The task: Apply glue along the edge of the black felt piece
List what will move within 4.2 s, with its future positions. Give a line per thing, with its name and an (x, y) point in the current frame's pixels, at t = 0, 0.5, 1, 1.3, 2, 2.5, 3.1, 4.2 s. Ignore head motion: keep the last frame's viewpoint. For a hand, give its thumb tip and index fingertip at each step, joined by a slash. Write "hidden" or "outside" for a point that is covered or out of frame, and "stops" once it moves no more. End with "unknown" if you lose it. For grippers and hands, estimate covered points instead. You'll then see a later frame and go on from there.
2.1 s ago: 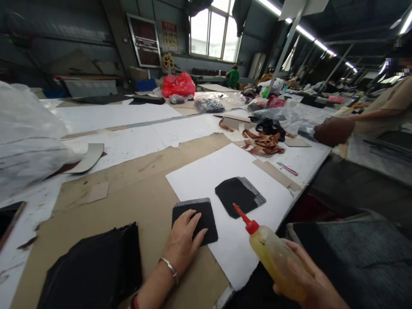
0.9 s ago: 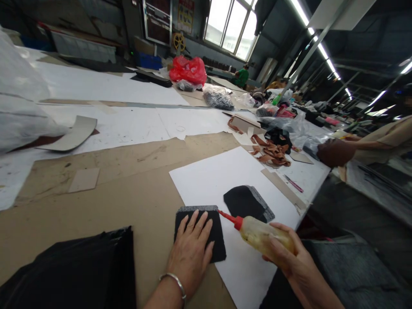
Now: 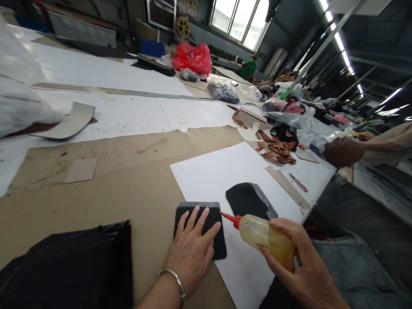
glue squeeze bottle with red nozzle: (264, 237) (263, 237) (262, 234) (263, 234) (262, 233) (261, 231) stops
right hand: (267, 243)/(272, 225) (267, 242)/(269, 224) (265, 238)/(267, 222) (266, 238)/(268, 222) (267, 237)/(267, 222) (266, 232)/(266, 219) stops

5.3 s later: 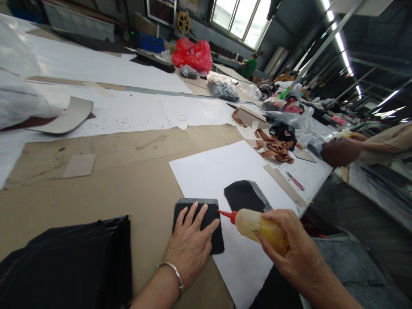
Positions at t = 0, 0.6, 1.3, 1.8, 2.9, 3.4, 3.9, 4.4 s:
right hand: (262, 229)/(263, 218) (262, 230)/(263, 218) (265, 234)/(263, 223) (265, 236)/(265, 225) (263, 228)/(260, 218) (263, 228)/(260, 218) (263, 222)/(265, 215) (266, 220)/(271, 215)

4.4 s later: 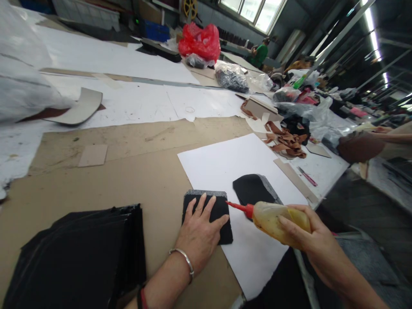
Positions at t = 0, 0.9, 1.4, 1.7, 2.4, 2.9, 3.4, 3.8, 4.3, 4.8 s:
glue squeeze bottle with red nozzle: (278, 221) (283, 230) (280, 227) (278, 227) (277, 226) (278, 225) (277, 225) (277, 226) (275, 223) (277, 227)

